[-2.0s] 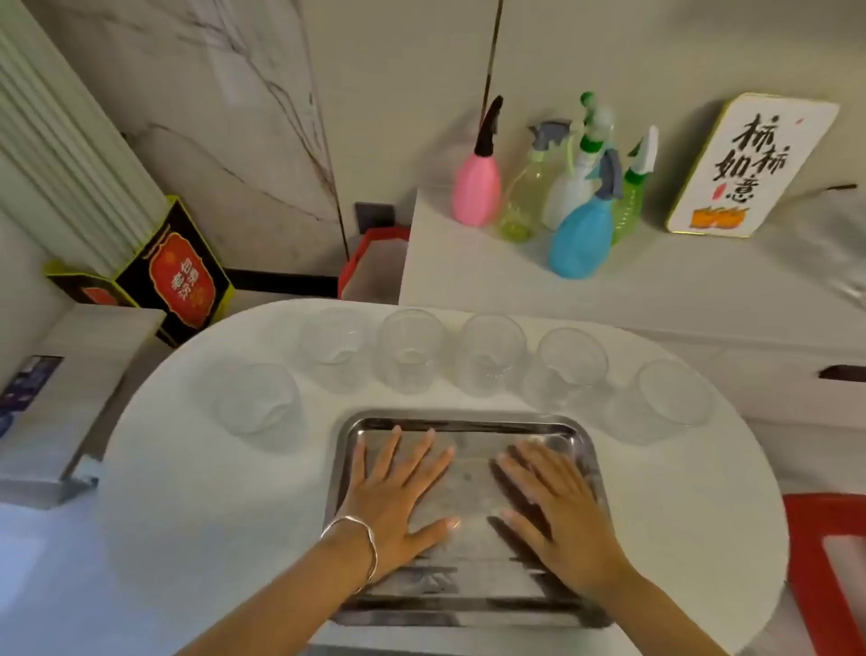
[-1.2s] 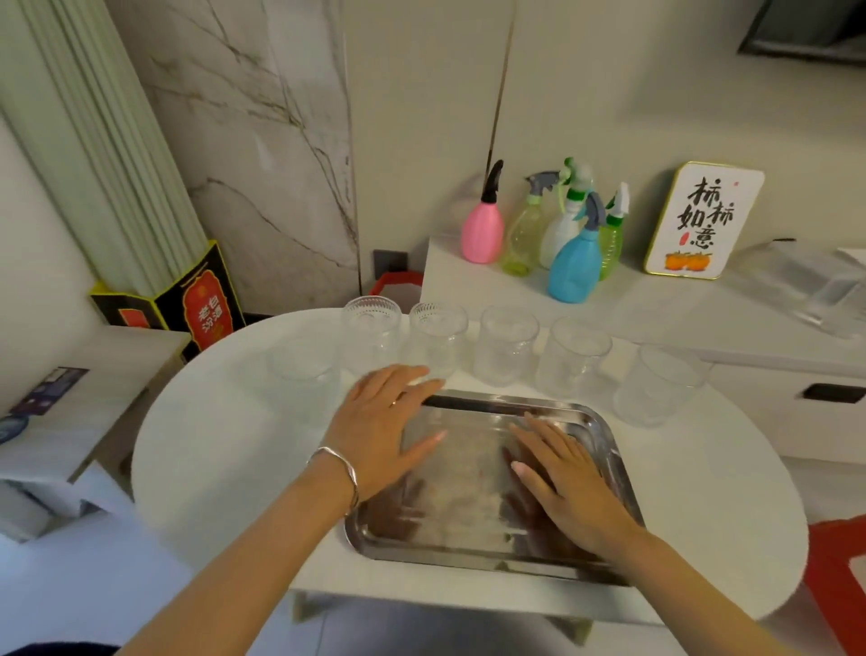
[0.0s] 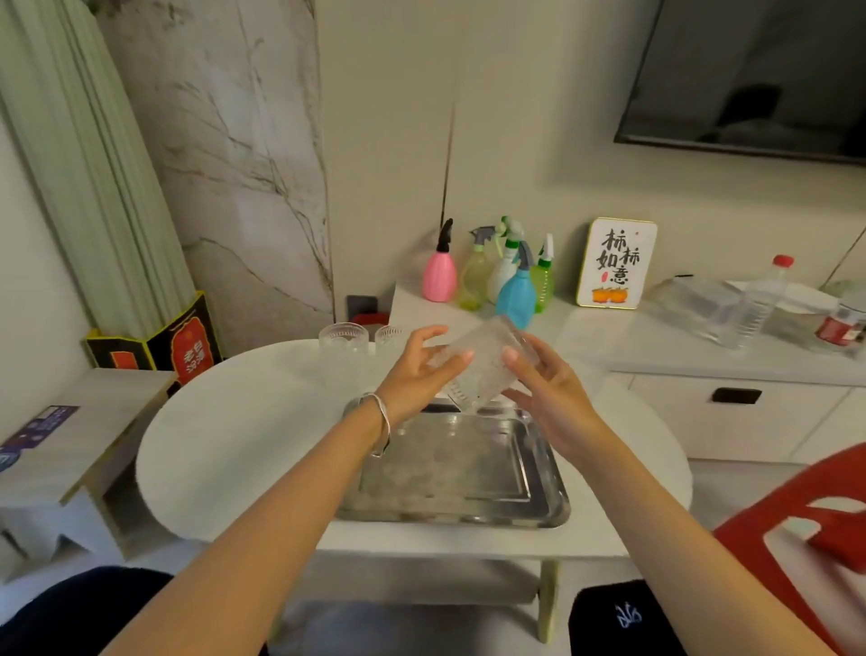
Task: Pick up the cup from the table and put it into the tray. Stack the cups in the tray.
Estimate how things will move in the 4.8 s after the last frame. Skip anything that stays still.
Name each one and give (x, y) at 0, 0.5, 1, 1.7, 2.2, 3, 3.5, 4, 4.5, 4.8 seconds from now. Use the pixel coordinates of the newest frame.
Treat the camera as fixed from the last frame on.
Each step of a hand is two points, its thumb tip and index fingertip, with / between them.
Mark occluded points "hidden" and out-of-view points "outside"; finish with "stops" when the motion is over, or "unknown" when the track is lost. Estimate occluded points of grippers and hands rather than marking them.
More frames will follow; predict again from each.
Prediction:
clear ribbed glass cup: (482, 363) (505, 406) (512, 412) (510, 408) (510, 408) (510, 408) (510, 413) stops
clear ribbed glass cup: (344, 354) (344, 354) (344, 354) (344, 354) (326, 343) (450, 358) (451, 397) (456, 412) stops
left hand: (468, 355)/(452, 331) (503, 373)/(504, 374) (509, 380)/(512, 379) (353, 333)/(325, 315) (339, 330)/(313, 314) (445, 339)/(466, 338) (467, 409)/(445, 368) (474, 421)/(447, 378) stops
right hand: (507, 354)/(505, 336) (502, 407)/(513, 367) (507, 414)/(517, 375) (400, 358)/(402, 344) (381, 363)/(382, 342) (461, 332)/(456, 301) (505, 394)/(515, 364) (505, 397)/(515, 368) stops

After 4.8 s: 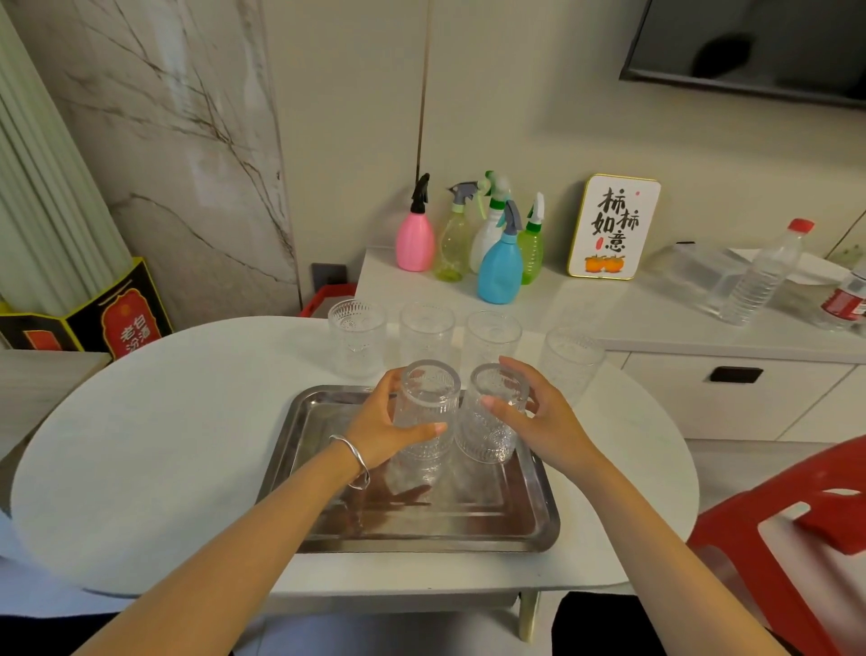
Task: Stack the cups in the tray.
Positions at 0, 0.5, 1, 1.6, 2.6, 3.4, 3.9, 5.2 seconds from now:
clear ribbed glass cup: (357, 338) (357, 338) (344, 321) (329, 279) (338, 408) (351, 405) (350, 390) (350, 390)
clear ribbed glass cup: (426, 334) (426, 334) (426, 334) (426, 334) (426, 334) (426, 334) (425, 335) (343, 466)
left hand: (443, 425)/(416, 370) (367, 323)/(334, 285) (362, 317)/(337, 288) (261, 240)/(327, 282) (367, 430)/(347, 373) (380, 429)/(359, 366) (352, 321)/(351, 311) (350, 476)/(345, 400)
right hand: (483, 397)/(497, 356) (425, 348)/(425, 325) (410, 356)/(411, 337) (371, 270)/(378, 241) (415, 407)/(418, 363) (419, 380)/(428, 339) (399, 339)/(423, 299) (358, 439)/(342, 438)

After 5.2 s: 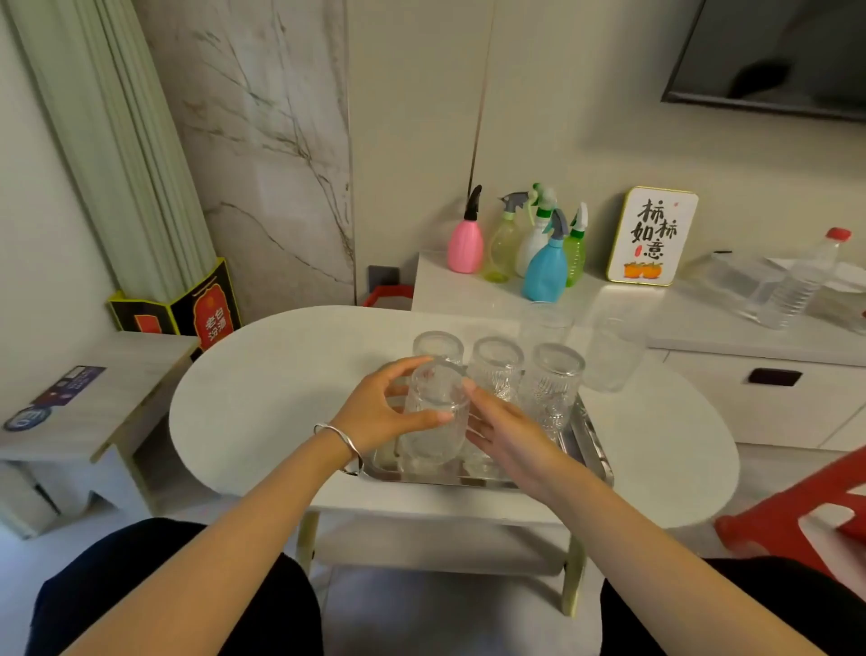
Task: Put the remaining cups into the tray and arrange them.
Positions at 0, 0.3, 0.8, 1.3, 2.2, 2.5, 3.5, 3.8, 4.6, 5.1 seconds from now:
clear ribbed glass cup: (544, 329) (544, 329) (544, 329) (544, 329) (528, 254) (533, 298) (500, 425) stops
clear ribbed glass cup: (612, 354) (612, 354) (612, 354) (612, 354) (612, 354) (612, 354) (612, 354) (612, 354) (612, 354) (623, 328)
left hand: (449, 413)/(438, 359) (444, 415)/(431, 365) (424, 362)/(414, 324) (503, 298)/(487, 289) (508, 248)/(496, 249) (532, 288)/(528, 250) (464, 386)/(455, 343) (465, 386)/(455, 343) (561, 353)/(544, 324) (579, 369)/(560, 347)
right hand: (460, 381)/(438, 387) (446, 389)/(434, 395) (479, 366)/(469, 365) (539, 305)/(550, 288) (559, 248)/(550, 244) (543, 318)/(526, 293) (482, 442)/(514, 385) (481, 438)/(513, 384) (597, 334)/(623, 308) (609, 315)/(636, 292)

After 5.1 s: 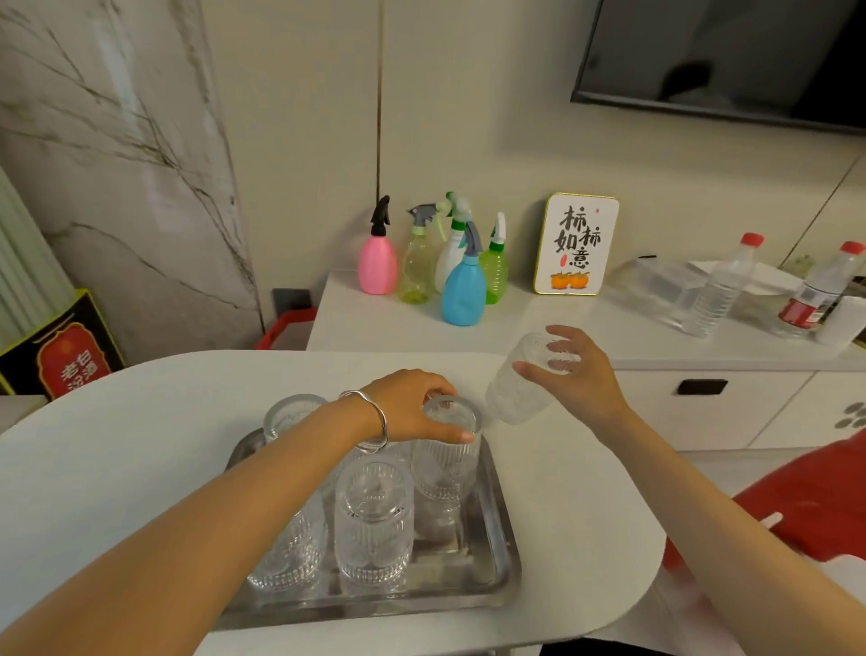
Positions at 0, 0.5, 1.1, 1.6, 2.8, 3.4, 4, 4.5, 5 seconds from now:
clear ribbed glass cup: (288, 542) (288, 542) (288, 542) (288, 542) (287, 527) (266, 528) (257, 551) stops
clear ribbed glass cup: (528, 377) (490, 375) (491, 525) (460, 538) (454, 526) (431, 534) (427, 545) stops
left hand: (475, 437)/(461, 400) (454, 347)/(446, 318) (437, 392)/(442, 359) (399, 495)/(400, 427) (310, 576)/(278, 429) (293, 570)/(264, 425) (287, 556)/(243, 400) (360, 561)/(367, 428) (363, 556)/(366, 426)
right hand: (513, 359)/(545, 326) (531, 359)/(518, 328) (475, 526)/(478, 444) (445, 552)/(466, 477) (445, 577)/(468, 429) (411, 587)/(437, 433) (418, 567)/(466, 409) (407, 555)/(373, 449) (402, 560)/(376, 442)

